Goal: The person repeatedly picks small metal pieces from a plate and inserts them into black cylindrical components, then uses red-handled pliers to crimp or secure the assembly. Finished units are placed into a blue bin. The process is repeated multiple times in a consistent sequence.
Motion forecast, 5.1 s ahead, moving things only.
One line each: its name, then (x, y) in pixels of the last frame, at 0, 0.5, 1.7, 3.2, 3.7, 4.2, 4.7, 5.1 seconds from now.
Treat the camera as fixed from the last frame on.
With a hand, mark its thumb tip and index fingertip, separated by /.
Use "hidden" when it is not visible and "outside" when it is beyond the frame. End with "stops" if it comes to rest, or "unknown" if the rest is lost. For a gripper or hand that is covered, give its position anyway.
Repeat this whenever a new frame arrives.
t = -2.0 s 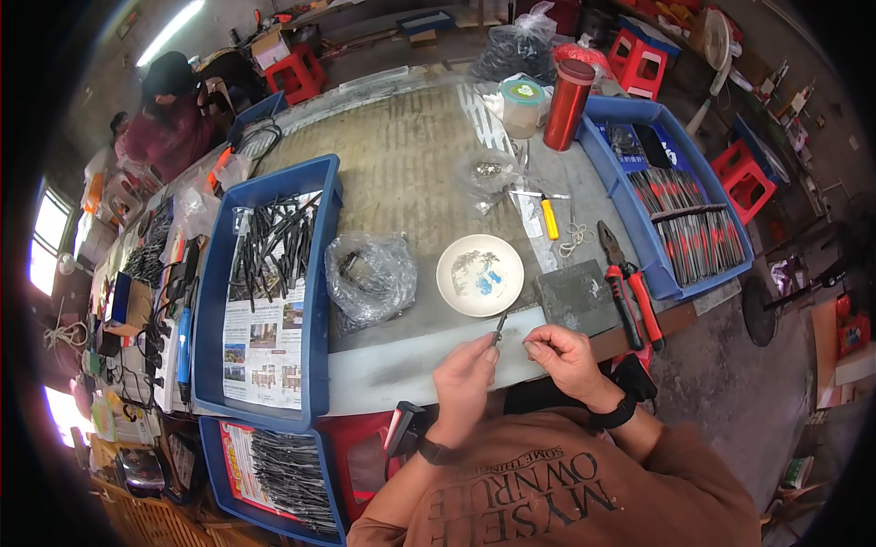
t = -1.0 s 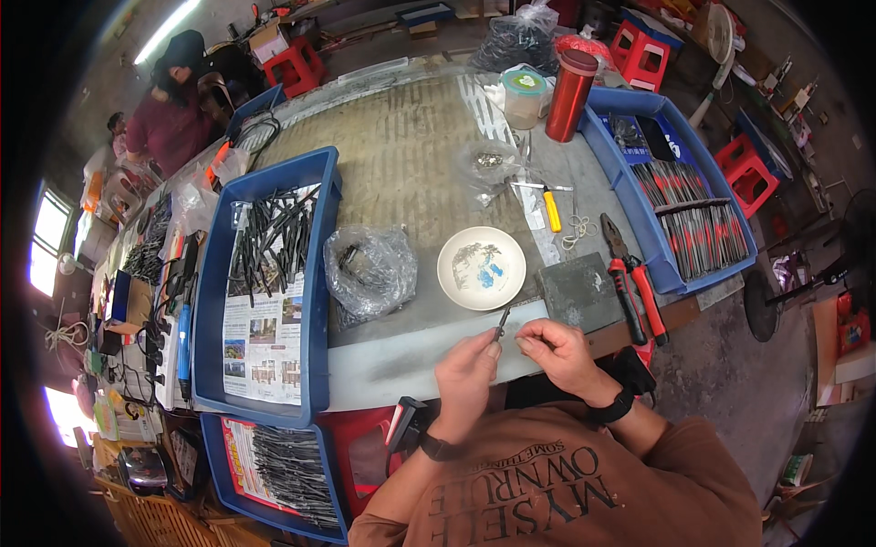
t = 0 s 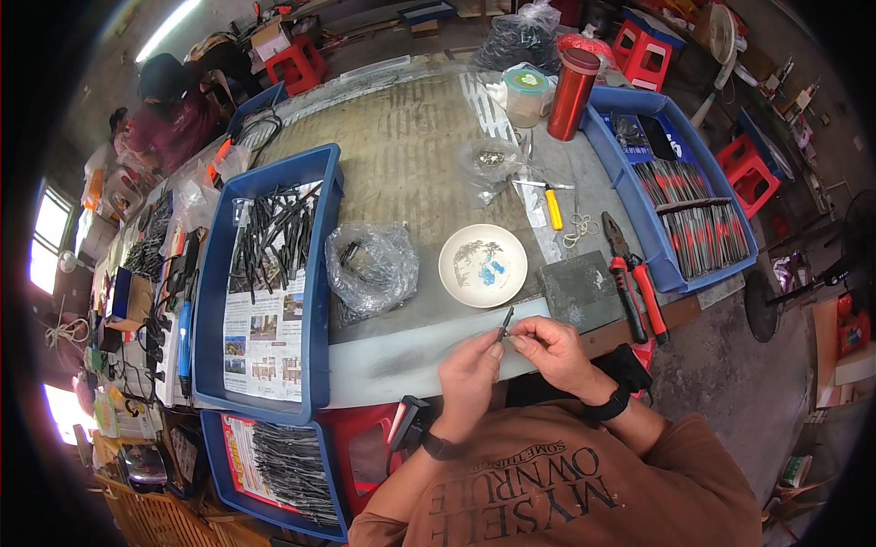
red-handled pliers: (630, 272) (630, 272) (630, 272) (636, 274) (656, 273) (646, 283) stops
thin black rod: (505, 324) (505, 325) (509, 325) (577, 283) (592, 268) (596, 272) stops
left hand: (499, 349)/(500, 330) (498, 349)/(499, 330) (502, 350)/(503, 332) (568, 299)/(567, 286) (590, 281)/(589, 269) stops

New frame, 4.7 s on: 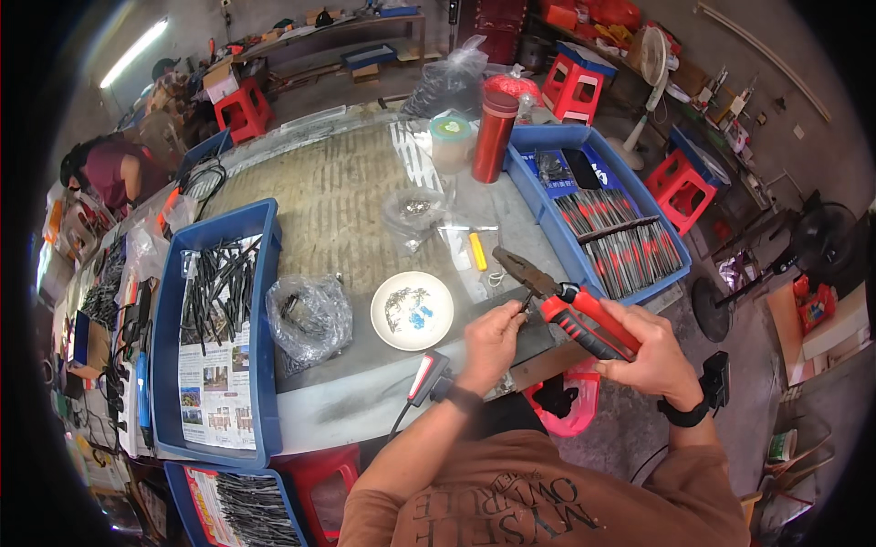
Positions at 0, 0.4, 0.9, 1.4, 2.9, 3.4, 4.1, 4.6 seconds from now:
red-handled pliers: (568, 305) (565, 307) (580, 290) (560, 311) (538, 297) stops
thin black rod: (524, 305) (523, 308) (524, 306) (523, 310) (257, 453) (224, 543) hidden hidden
left hand: (522, 315)/(519, 305) (521, 316)/(519, 305) (522, 318)/(520, 306) (523, 318)/(521, 308) (270, 463)/(270, 455) (233, 543)/(239, 545) (251, 546)/outside (188, 442)/(181, 436)
right hand: (604, 367)/(607, 299) (605, 369)/(604, 300) (613, 364)/(620, 293) (600, 373)/(605, 306) (577, 297)/(572, 288) (548, 285)/(539, 277) (526, 295)/(518, 288) (511, 325)/(504, 319)

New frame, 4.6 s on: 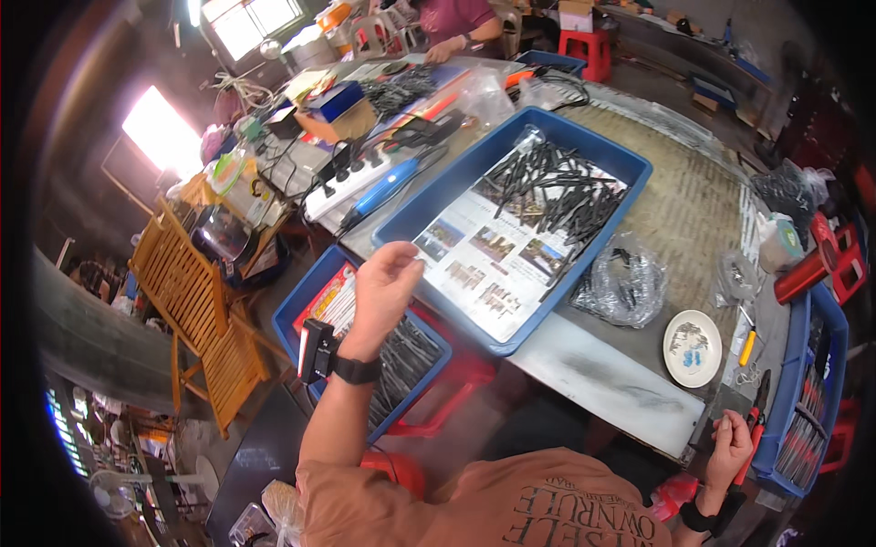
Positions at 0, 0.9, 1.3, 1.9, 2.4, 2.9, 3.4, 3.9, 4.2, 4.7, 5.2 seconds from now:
thin black rod: hidden hidden (542, 251) (607, 326) (651, 402) (644, 411) (633, 371) (632, 377) (633, 376) (646, 371) (652, 382)
left hand: (418, 265)/(416, 254) (533, 221)/(527, 219) (530, 255)/(518, 255) (591, 335)/(595, 326) (629, 405)/(637, 395) (639, 401)/(641, 387) (640, 374)/(643, 376) (636, 381)/(638, 379) (637, 382)/(639, 379) (646, 381)/(650, 375) (653, 390)/(656, 380)
right hand: (725, 421)/(724, 412) (719, 452)/(720, 444) (714, 445)/(713, 439) (703, 430)/(705, 420) (665, 411)/(667, 404) (648, 426)/(640, 430) (683, 371)/(684, 370) (671, 355)/(670, 355) (676, 355)/(675, 353) (673, 371)/(667, 375) (662, 383)/(656, 385)

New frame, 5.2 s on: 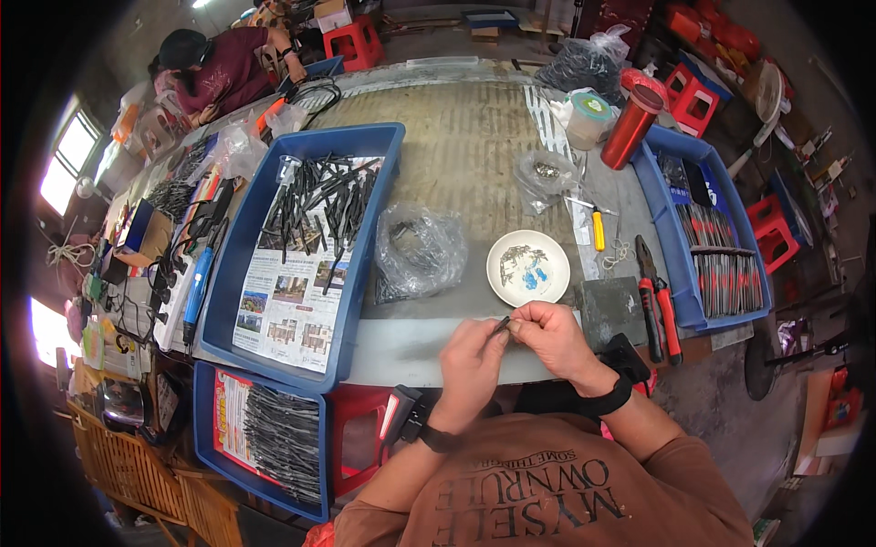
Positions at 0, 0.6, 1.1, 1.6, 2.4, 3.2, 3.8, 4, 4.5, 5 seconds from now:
thin black rod: (498, 328) (498, 337) (504, 332) (510, 334) (511, 336) stops
left hand: (503, 335)/(500, 324) (507, 345)/(506, 336) (505, 343)/(512, 335) (510, 344)/(518, 340) (512, 345)/(511, 335) (510, 349)/(512, 337) stops
right hand: (511, 322)/(508, 327) (519, 337)/(520, 339) (526, 334)/(526, 330) (525, 334)/(526, 329) (521, 335)/(524, 331) (518, 336)/(517, 333) (518, 340)/(518, 334) (524, 340)/(521, 331) (526, 340)/(530, 338) (525, 340)/(531, 339)

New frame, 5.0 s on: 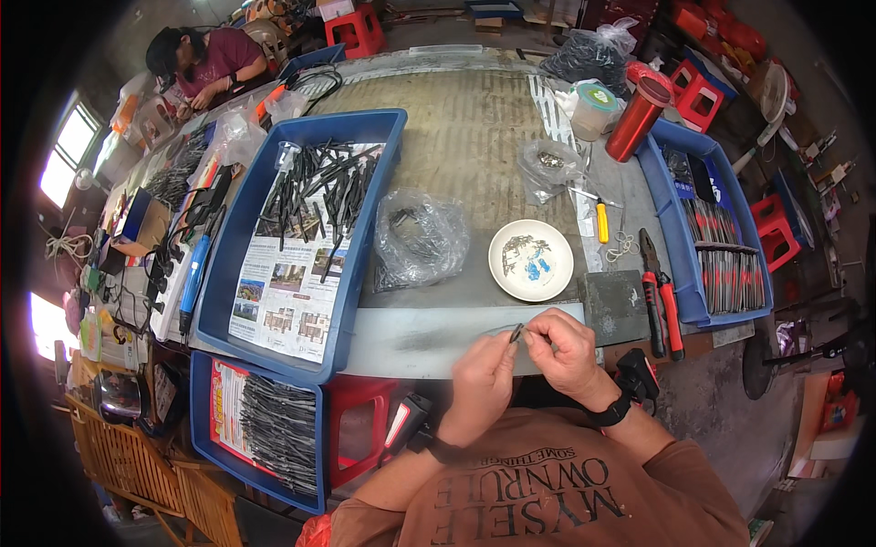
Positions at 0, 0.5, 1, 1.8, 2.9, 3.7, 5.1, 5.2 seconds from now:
thin black rod: (516, 334) (516, 334) (516, 335) (517, 335) (511, 332) (507, 331) (448, 318) (448, 318)
left hand: (509, 348)/(514, 329) (510, 347)/(515, 328) (510, 347)/(515, 328) (513, 346)/(518, 330) (510, 344)/(514, 328) (506, 343)/(510, 330) (449, 327)/(455, 317) (449, 327)/(454, 315)
right hand: (528, 331)/(533, 330) (526, 335)/(532, 333) (525, 335)/(530, 332) (526, 335)/(526, 327) (525, 326)/(519, 326) (520, 322)/(520, 317) (429, 238)/(435, 233) (430, 237)/(436, 232)

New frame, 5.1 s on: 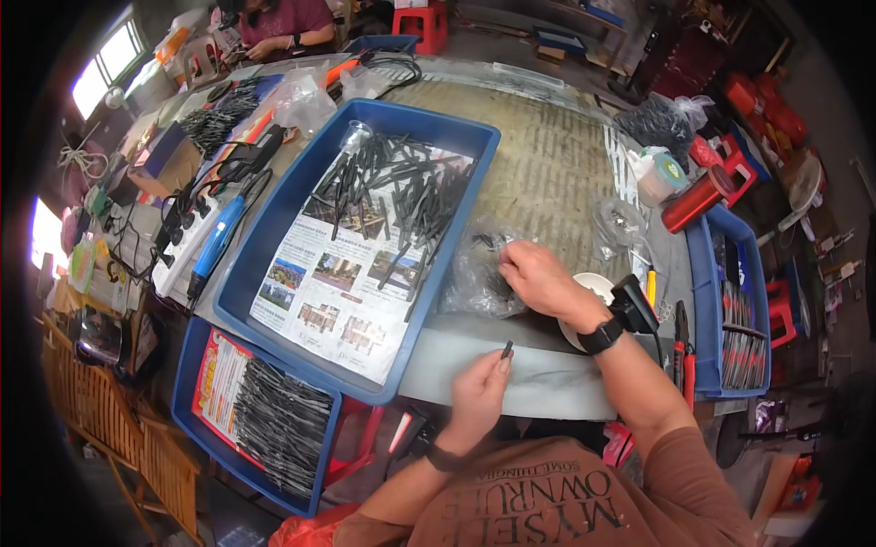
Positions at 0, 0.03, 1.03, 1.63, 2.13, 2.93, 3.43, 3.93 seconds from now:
thin black rod: (505, 353) (505, 353) (543, 369) (555, 384) (558, 390) (558, 391) (570, 372) (564, 354)
thin metal strip: hidden hidden (557, 382) (583, 377) (581, 385) hidden hidden hidden
left hand: (506, 363)/(510, 353) (506, 362)/(510, 351) (549, 381)/(552, 375) (554, 394)/(559, 384) (556, 400)/(559, 393) (557, 402)/(557, 395) (564, 389)/(569, 385) (558, 374)/(561, 369)
right hand: (502, 269)/(507, 265) (506, 269)/(511, 266) (566, 389)/(565, 380) (595, 373)/(595, 369) (591, 381)/(592, 376) (582, 383)/(582, 379) (624, 364)/(617, 356) (648, 351)/(646, 344)

